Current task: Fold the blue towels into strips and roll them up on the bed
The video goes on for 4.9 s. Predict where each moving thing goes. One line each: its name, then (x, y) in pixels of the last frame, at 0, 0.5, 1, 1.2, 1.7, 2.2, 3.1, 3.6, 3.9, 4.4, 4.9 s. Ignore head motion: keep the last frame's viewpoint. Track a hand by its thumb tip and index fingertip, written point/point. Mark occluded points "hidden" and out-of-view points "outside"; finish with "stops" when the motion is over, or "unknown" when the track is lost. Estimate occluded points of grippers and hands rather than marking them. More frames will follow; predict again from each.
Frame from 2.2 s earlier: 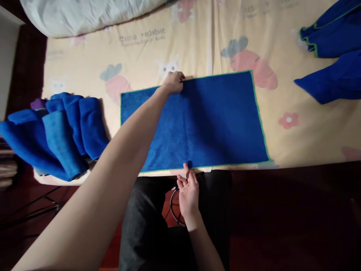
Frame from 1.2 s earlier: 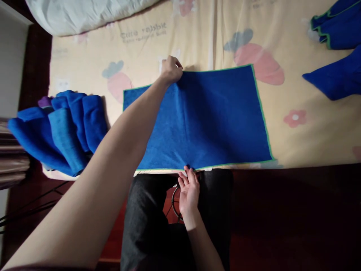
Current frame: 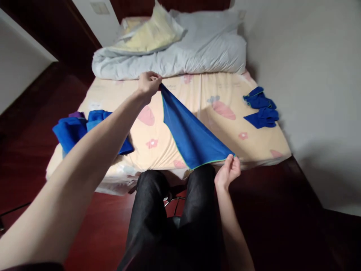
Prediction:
blue towel with green trim: (191, 135) (188, 137) (171, 147) (166, 148) (172, 157) (168, 104) (175, 138) (174, 139) (175, 139) (174, 144) (175, 143)
left hand: (164, 78)/(163, 80) (75, 104)/(69, 88) (1, 137)/outside outside (70, 140)/(72, 130) (107, 91)/(99, 83) (143, 160)/(140, 154) (140, 164)/(138, 158) (145, 163)/(142, 159) (141, 170)/(136, 168) unknown
right hand: (232, 155)/(229, 157) (306, 137)/(296, 130) (299, 133)/(295, 126) (295, 138)/(290, 129) (241, 127)/(249, 124) (208, 89)/(215, 87) (203, 152)/(209, 152) (205, 157)/(214, 156) (203, 157)/(211, 155) (204, 163)/(215, 161) (201, 147)/(211, 148)

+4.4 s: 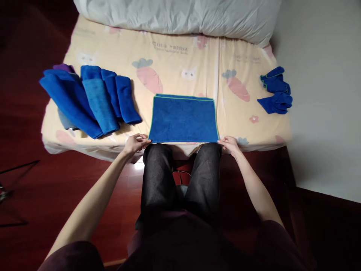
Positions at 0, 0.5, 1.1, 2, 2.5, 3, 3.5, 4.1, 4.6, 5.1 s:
right hand: (216, 141)/(225, 141) (213, 125)/(222, 128) (211, 101)/(215, 101) (211, 96)/(213, 98) (209, 98)/(211, 97) (211, 96)/(211, 92) (198, 104)/(199, 97) (216, 140)/(215, 134) (219, 141)/(217, 136) (216, 139)/(215, 133)

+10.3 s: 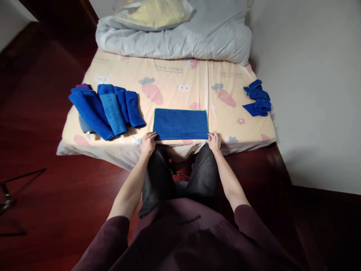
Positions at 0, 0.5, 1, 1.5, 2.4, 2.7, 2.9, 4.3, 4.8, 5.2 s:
left hand: (153, 138)/(159, 135) (156, 142)/(159, 133) (153, 140)/(159, 134) (152, 141)/(157, 136) (149, 135)/(150, 134) (149, 135)/(149, 133) (148, 135)/(149, 133) (155, 138)/(156, 134) stops

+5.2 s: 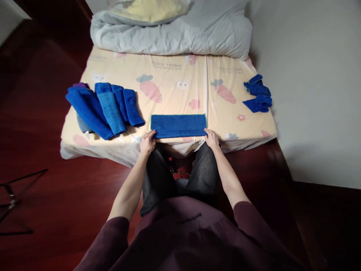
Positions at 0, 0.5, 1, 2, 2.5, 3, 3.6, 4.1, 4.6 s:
blue towel with green trim: (179, 126) (179, 127) (179, 130) (179, 131) (178, 131) (179, 131) (178, 130) (178, 133) (178, 134)
left hand: (153, 140)/(157, 132) (150, 139)/(154, 131) (148, 135)/(149, 130) (150, 135)/(150, 133) (153, 136)/(155, 134) (155, 140)/(155, 134) (150, 138)/(153, 132) (148, 134)/(148, 131) (148, 134)/(149, 133)

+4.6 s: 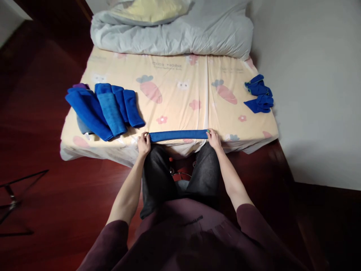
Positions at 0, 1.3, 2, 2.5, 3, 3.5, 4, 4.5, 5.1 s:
blue towel with green trim: (179, 135) (179, 134) (177, 132) (160, 110) (117, 102) (107, 104) (109, 104) (110, 102) (111, 101)
left hand: (148, 135)/(149, 134) (165, 137)/(165, 137) (161, 124)/(162, 125) (160, 107)/(155, 104) (114, 94)/(108, 91) (100, 94)/(93, 90) (106, 94)/(94, 89) (108, 95)/(97, 88) (107, 93)/(101, 87)
right hand: (207, 133)/(206, 130) (206, 132)/(204, 130) (202, 135)/(202, 130) (168, 128)/(172, 115) (121, 122)/(127, 115) (111, 121)/(118, 116) (115, 121)/(118, 116) (115, 121)/(120, 115) (116, 119)/(121, 113)

